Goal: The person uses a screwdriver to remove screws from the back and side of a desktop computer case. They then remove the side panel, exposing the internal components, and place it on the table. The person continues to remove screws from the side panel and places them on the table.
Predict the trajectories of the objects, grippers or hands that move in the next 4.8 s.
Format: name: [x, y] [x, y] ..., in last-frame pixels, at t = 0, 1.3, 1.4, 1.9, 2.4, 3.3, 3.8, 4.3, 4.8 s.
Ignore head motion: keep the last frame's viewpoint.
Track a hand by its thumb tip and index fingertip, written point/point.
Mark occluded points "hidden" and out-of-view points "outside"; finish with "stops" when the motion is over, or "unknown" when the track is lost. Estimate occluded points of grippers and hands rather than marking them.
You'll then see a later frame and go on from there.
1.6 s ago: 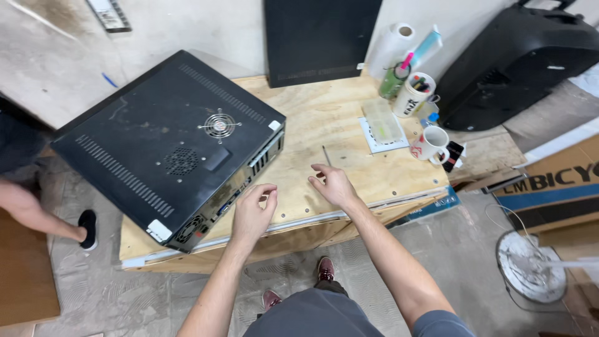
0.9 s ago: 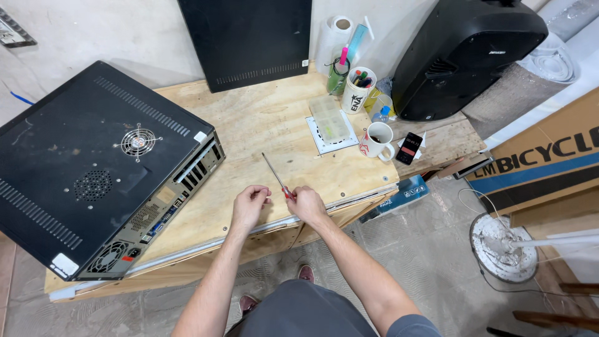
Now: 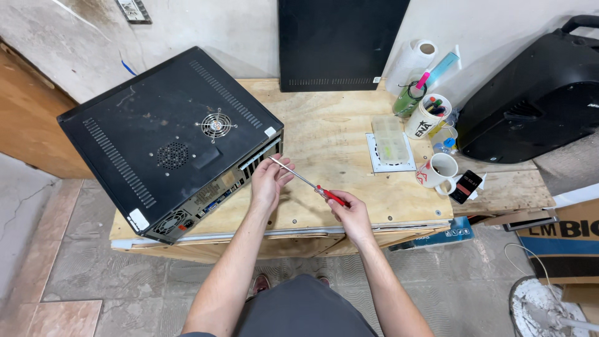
red-handled screwdriver: [313, 185] [302, 177] stops
left hand: [278, 165]/[280, 155] [273, 153]/[275, 148] [273, 153]/[275, 148] [278, 154]/[280, 154] [287, 157]/[286, 154] [293, 161]/[292, 157] [291, 159]/[291, 159] [275, 151]/[275, 148] [267, 143]/[273, 144]
right hand: [329, 203]/[331, 193] [323, 192]/[320, 187] [322, 192]/[320, 187] [320, 191]/[323, 181] [322, 189]/[326, 180] [327, 187]/[332, 177] [321, 193]/[322, 182] [320, 189]/[322, 179] [318, 192]/[314, 185]

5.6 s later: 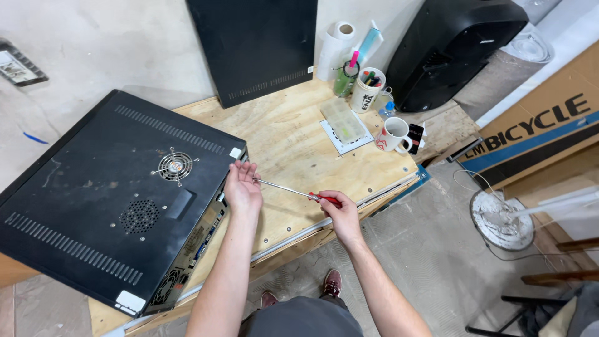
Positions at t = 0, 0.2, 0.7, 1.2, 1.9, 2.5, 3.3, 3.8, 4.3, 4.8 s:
red-handled screwdriver: [299, 193] [309, 190] [318, 171] [310, 163] [335, 168] [311, 178] [301, 178] stops
small metal screw: [257, 180] [265, 178] [277, 162] [272, 150] [345, 173] [367, 147] [359, 152] stops
left hand: [231, 164]/[239, 161] [231, 166]/[238, 164] [231, 170]/[238, 169] [283, 156]/[289, 154] [344, 178]/[341, 176] [321, 183]/[318, 184] [312, 184]/[311, 185] stops
right hand: [321, 201]/[321, 192] [330, 196]/[330, 188] [339, 176]/[338, 169] [331, 167]/[329, 159] [341, 176]/[340, 173] [365, 154]/[363, 150] [358, 156]/[357, 152] stops

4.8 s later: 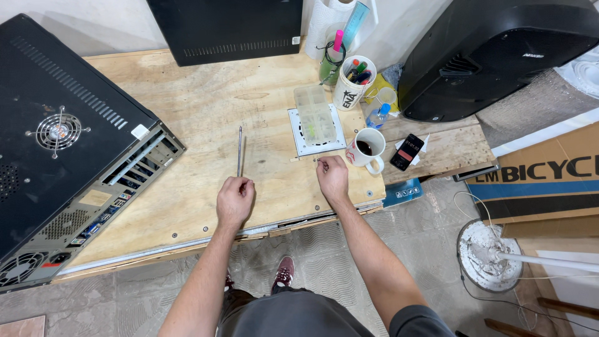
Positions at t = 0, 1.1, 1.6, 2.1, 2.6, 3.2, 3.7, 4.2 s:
red-handled screwdriver: [239, 172] [181, 198] [118, 264] [104, 287] [105, 291] [104, 284] [95, 293] [86, 289]
left hand: [250, 182]/[249, 183] [186, 200]/[176, 192] [52, 255]/[54, 239] [45, 257]/[49, 242] [47, 254]/[56, 244] [79, 259]/[89, 254] [80, 261]/[91, 256] [85, 260]/[96, 255]
right hand: [321, 162]/[320, 159] [216, 225]/[213, 209] [162, 277]/[162, 262] [138, 312]/[141, 297] [126, 320]/[134, 302] [140, 309]/[133, 306] [101, 336]/[116, 301] [96, 334]/[81, 322]

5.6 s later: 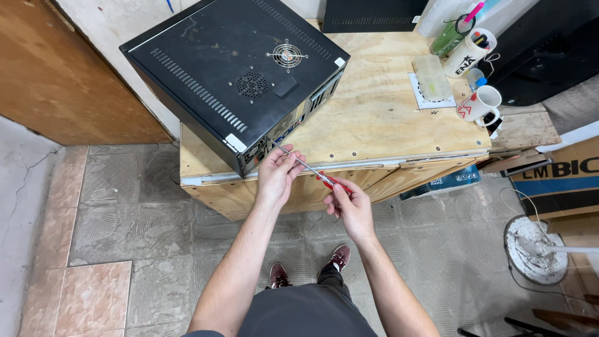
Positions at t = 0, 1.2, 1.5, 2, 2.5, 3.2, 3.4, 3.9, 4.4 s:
left hand: [294, 153]/[291, 146] [294, 152]/[292, 146] [295, 151]/[292, 145] [293, 150]/[292, 144] [298, 153]/[298, 149] [295, 153]/[294, 147] [294, 152]/[292, 146] [290, 151]/[288, 143] [267, 134]/[269, 136]
right hand: [337, 186]/[331, 178] [336, 185]/[330, 179] [335, 185]/[328, 178] [333, 186]/[327, 179] [338, 187]/[348, 167] [336, 183]/[329, 178] [329, 188]/[331, 177] [327, 184]/[328, 176] [336, 190]/[337, 182]

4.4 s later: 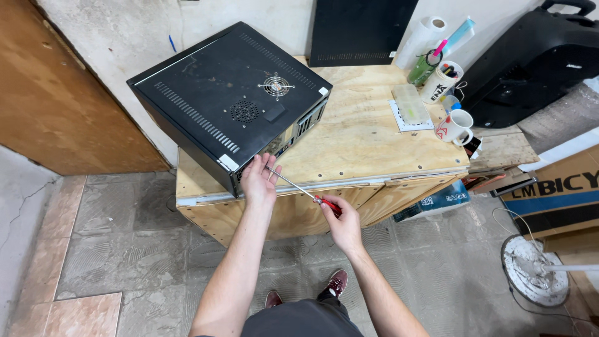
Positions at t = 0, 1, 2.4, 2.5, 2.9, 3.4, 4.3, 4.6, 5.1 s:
red-handled screwdriver: [303, 191] [388, 159] [372, 154] [372, 154] [369, 151] [390, 143] [401, 145] stops
small metal screw: hidden [398, 170] [416, 138] stops
left hand: [258, 154]/[260, 157] [399, 168]/[399, 167] [379, 160]/[375, 160] [380, 160]/[375, 160] [379, 157]/[376, 157] [399, 147]/[398, 140] [340, 148]/[341, 148] [288, 143]/[289, 142] [253, 145]/[265, 147]
right hand: [322, 204]/[323, 197] [399, 170]/[398, 166] [416, 139]/[415, 137] [416, 139]/[415, 137] [424, 142]/[422, 139] [395, 159]/[396, 159] [359, 147]/[358, 147] [323, 144]/[320, 144] [282, 117]/[286, 125]

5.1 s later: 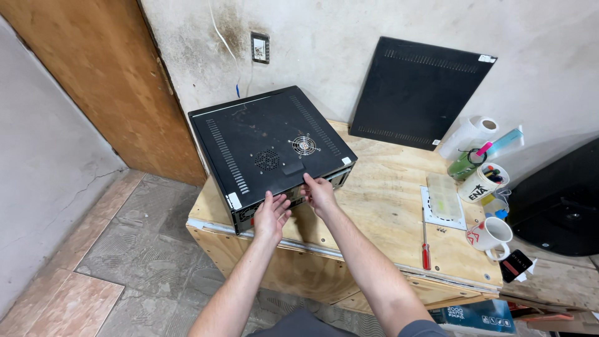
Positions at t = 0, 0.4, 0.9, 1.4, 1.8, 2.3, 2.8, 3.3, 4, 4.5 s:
black side panel with fan grille: [271, 144] [274, 148] [279, 152] [277, 147] [279, 151] [287, 153] [288, 154] [287, 151] [276, 141] [278, 141]
black desktop computer case: [271, 156] [271, 156] [271, 156] [271, 156] [271, 156] [273, 152] [270, 151] [268, 147] [255, 135] [251, 131]
left hand: [268, 191]/[280, 196] [270, 195]/[282, 199] [300, 197]/[303, 195] [279, 181]/[279, 170] [280, 186]/[281, 172] [241, 129]/[237, 115] [237, 121]/[231, 113] [228, 109]/[224, 112] [196, 132]/[188, 140] [210, 134]/[207, 126]
right hand: [303, 174]/[306, 182] [306, 177]/[311, 183] [308, 180]/[320, 194] [310, 183]/[301, 170] [293, 170]/[304, 170] [286, 177]/[307, 174] [271, 178]/[302, 178] [284, 174]/[312, 171] [300, 155]/[315, 139] [309, 158]/[321, 151]

